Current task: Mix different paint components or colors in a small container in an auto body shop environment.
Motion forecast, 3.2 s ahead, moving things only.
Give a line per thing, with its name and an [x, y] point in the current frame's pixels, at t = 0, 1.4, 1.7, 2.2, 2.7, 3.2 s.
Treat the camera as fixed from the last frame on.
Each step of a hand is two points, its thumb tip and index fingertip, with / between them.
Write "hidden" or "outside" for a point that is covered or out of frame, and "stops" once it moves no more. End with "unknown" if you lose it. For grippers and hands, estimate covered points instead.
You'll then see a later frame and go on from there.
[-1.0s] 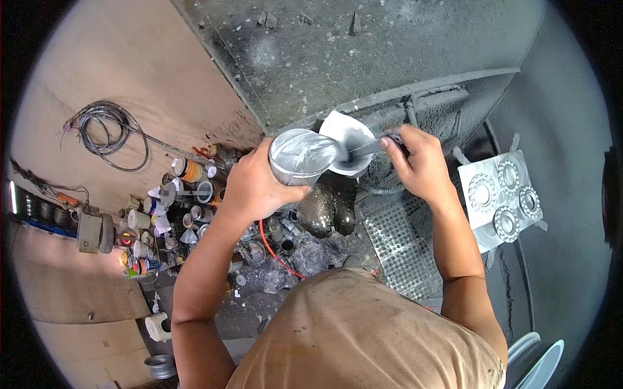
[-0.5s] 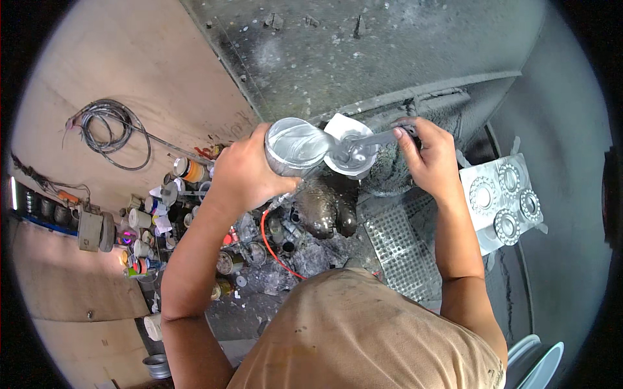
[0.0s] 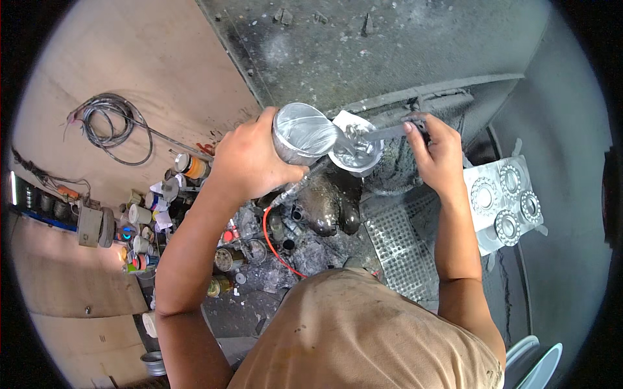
clear mixing cup of silver paint: [303, 133] [175, 272] [159, 257] [163, 244] [171, 246] [171, 246]
left hand: [298, 168]/[277, 117] [226, 270]/[209, 260] [200, 254]/[188, 251] [205, 242]/[188, 242] [258, 314]/[262, 310] [240, 328]/[243, 326]
right hand: [408, 127]/[413, 122] [296, 290]/[305, 283] [298, 312]/[308, 306] [315, 348]/[327, 345] [309, 218]/[336, 207] [309, 159]/[335, 160]

